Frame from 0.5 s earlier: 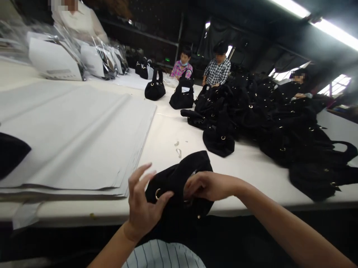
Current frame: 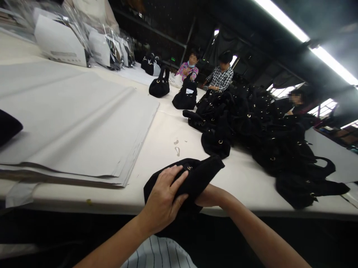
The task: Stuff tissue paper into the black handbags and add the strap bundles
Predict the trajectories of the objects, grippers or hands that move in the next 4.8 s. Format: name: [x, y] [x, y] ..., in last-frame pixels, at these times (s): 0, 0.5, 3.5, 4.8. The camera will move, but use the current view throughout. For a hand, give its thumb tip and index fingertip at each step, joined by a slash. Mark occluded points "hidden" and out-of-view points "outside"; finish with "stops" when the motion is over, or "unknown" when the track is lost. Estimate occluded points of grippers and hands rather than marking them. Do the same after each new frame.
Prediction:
black handbag: [180, 188] [196, 191] [179, 166] [177, 176]
left hand: [186, 194]/[189, 173] [215, 208]/[222, 204] [161, 168]/[158, 161] [177, 166]/[173, 167]

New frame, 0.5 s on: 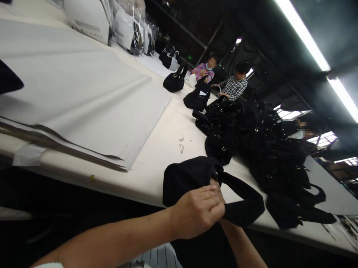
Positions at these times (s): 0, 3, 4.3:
black handbag: [196, 190] [185, 162] [180, 172]
left hand: [219, 209]/[225, 206] [171, 160]/[171, 153] [184, 162]/[179, 163]
right hand: [200, 184]/[193, 178] [220, 175]/[217, 170] [197, 173]/[191, 177]

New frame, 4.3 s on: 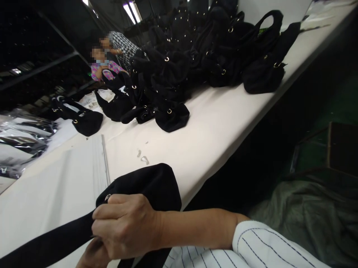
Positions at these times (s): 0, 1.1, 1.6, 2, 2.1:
black handbag: [143, 197] [166, 157] stops
white tissue paper sheet: hidden outside [5, 266] [22, 256] [23, 257]
left hand: [120, 202]/[127, 199] [95, 231]/[104, 218] unknown

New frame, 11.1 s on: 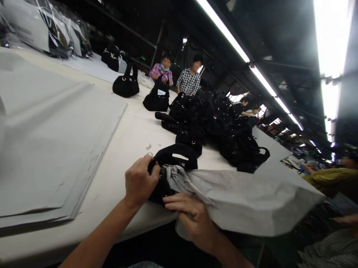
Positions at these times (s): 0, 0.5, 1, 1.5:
black handbag: [171, 173] [169, 192] hidden hidden
white tissue paper sheet: [241, 197] [228, 150] [193, 133] [145, 109]
left hand: [155, 164]/[155, 168] [186, 218]/[185, 229] unknown
right hand: [178, 209]/[164, 208] [202, 175]/[196, 169] unknown

